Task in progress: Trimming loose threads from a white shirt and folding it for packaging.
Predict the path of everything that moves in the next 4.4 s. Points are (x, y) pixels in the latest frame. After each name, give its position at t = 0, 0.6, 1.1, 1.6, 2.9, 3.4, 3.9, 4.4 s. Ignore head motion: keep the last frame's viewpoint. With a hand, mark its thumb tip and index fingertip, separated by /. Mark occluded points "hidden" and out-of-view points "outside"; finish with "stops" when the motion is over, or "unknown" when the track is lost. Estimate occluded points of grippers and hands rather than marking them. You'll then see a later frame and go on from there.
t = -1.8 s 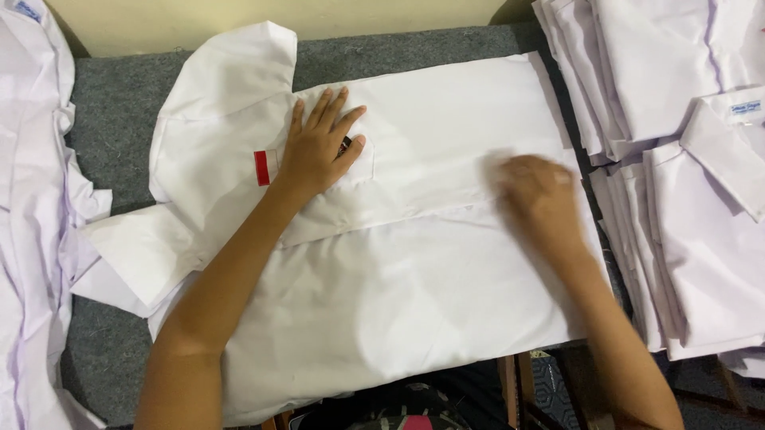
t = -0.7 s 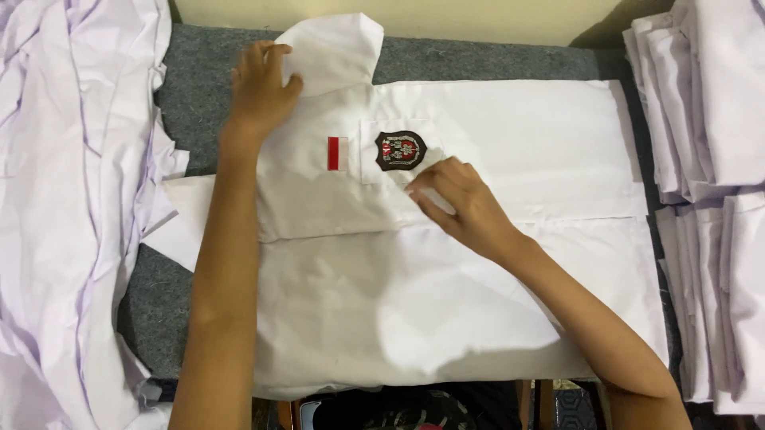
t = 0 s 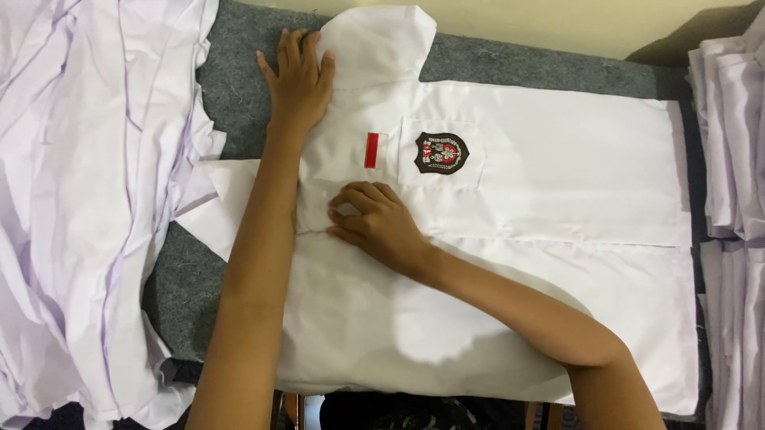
left hand: (327, 55)/(318, 36) (327, 54)/(312, 36) (318, 56)/(317, 12) (316, 71)/(340, 26) (368, 75)/(365, 46) (366, 74)/(365, 45) (366, 74)/(365, 46) (429, 155)/(436, 118)
right hand: (329, 229)/(333, 216) (468, 119)/(453, 106) (407, 28)/(425, 0) (414, 42)/(406, 20) (474, 82)/(483, 80) (561, 58)/(569, 49) (660, 142)/(677, 122) (409, 219)/(405, 183)

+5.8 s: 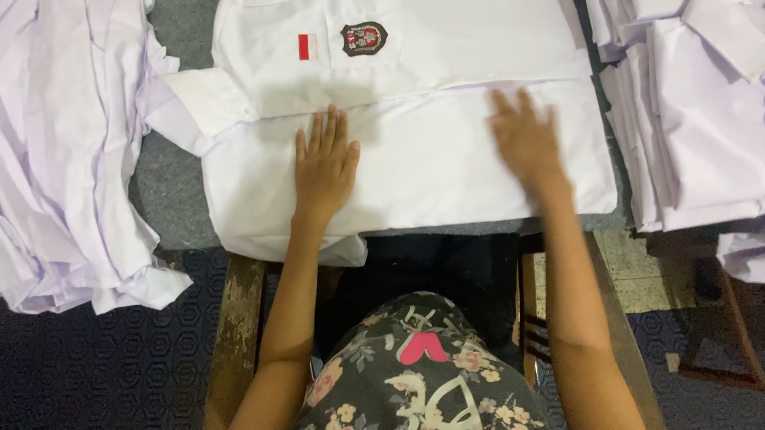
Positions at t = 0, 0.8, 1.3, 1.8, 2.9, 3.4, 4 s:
left hand: (355, 144)/(342, 112) (385, 194)/(387, 162) (213, 193)/(184, 174) (312, 162)/(295, 131) (368, 145)/(370, 114) (303, 69)/(302, 39) (315, 27)/outside
right hand: (493, 117)/(496, 92) (462, 166)/(453, 140) (565, 165)/(573, 137) (368, 210)/(357, 182) (421, 160)/(408, 136) (483, 54)/(469, 27) outside

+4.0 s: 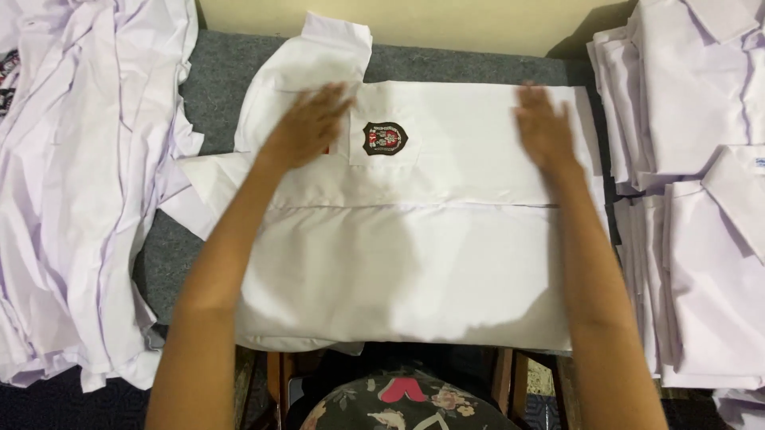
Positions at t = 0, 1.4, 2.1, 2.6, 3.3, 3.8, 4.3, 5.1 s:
left hand: (340, 124)/(353, 97) (269, 185)/(265, 151) (450, 288)/(447, 249) (331, 262)/(329, 225) (204, 274)/(170, 259) (235, 207)/(236, 190) (257, 198)/(230, 170) (258, 202)/(246, 197)
right hand: (512, 113)/(513, 90) (513, 213)/(519, 184) (321, 310)/(323, 264) (425, 275)/(423, 239) (487, 244)/(496, 209) (283, 209)/(281, 190) (279, 180)/(281, 176) (270, 193)/(282, 190)

